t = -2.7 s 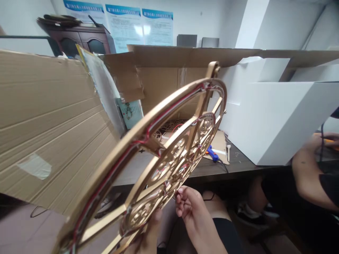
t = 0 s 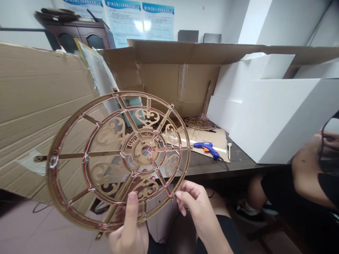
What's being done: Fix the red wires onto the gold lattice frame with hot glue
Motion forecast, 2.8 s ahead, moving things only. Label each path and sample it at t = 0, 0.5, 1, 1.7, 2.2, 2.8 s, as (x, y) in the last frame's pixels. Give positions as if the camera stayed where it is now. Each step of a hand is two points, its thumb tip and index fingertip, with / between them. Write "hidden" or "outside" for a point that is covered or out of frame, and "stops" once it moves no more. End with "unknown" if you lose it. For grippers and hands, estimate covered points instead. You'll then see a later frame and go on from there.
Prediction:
right hand: (175, 191)/(174, 198) (172, 190)/(171, 200) (173, 197)/(169, 194) (177, 196)/(173, 196) stops

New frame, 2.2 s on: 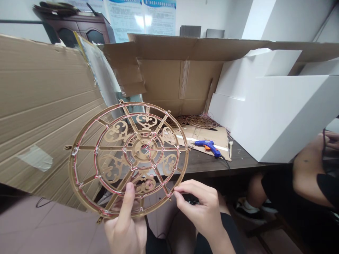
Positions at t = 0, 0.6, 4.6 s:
round gold lattice frame with red wires: (140, 150) (139, 151) (129, 154)
left hand: (130, 182)/(125, 177) (129, 180)/(120, 173) (119, 192)/(111, 184)
right hand: (178, 193)/(174, 195) (178, 192)/(174, 194) (179, 196)/(181, 198)

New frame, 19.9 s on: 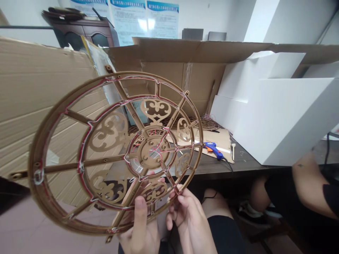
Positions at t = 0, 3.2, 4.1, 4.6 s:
round gold lattice frame with red wires: (146, 152) (164, 153) stops
left hand: (145, 192)/(142, 189) (161, 196)/(155, 184) (157, 185)/(152, 178) (153, 184)/(154, 188)
right hand: (176, 194)/(172, 194) (186, 189)/(185, 183) (185, 192)/(181, 189) (183, 194)/(184, 190)

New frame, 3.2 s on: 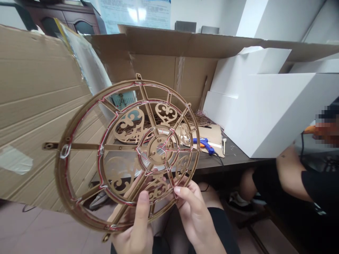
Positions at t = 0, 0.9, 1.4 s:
left hand: (149, 196)/(142, 184) (144, 185)/(139, 178) (138, 185)/(140, 189)
right hand: (175, 187)/(175, 181) (173, 190)/(170, 187) (172, 192)/(174, 187)

